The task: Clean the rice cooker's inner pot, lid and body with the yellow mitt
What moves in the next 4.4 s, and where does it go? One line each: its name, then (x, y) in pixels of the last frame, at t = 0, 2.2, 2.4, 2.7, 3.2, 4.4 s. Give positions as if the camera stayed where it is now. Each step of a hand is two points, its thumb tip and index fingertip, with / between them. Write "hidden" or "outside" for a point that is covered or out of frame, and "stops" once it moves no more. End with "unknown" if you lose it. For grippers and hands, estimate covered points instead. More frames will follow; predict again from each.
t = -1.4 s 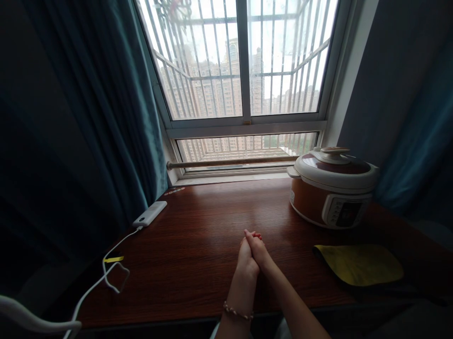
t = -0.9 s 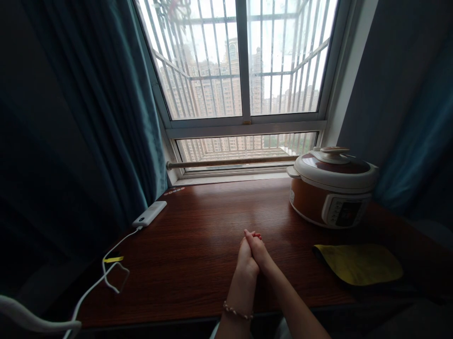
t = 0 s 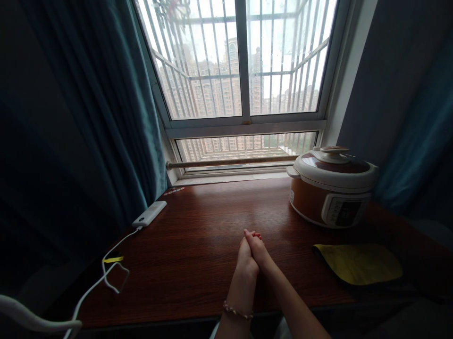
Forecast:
yellow cleaning mitt: (360, 263) (360, 263) (360, 263) (360, 263) (360, 263) (229, 271)

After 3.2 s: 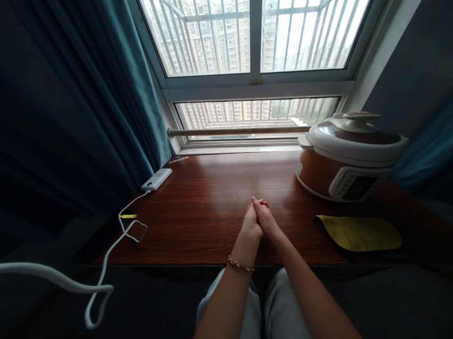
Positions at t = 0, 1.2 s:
yellow cleaning mitt: (360, 233) (232, 231)

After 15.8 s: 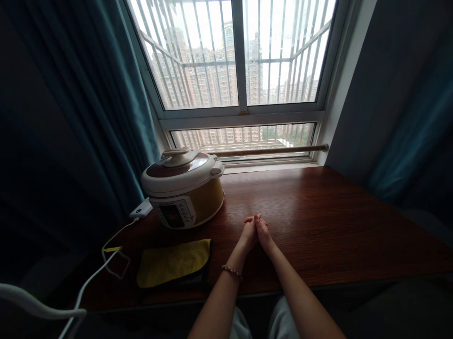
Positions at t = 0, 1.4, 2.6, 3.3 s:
yellow cleaning mitt: (174, 263) (174, 263) (227, 243) (253, 247)
right hand: (257, 214)/(244, 222) (257, 217)/(248, 214) (257, 219)/(254, 221) (265, 225)/(266, 231)

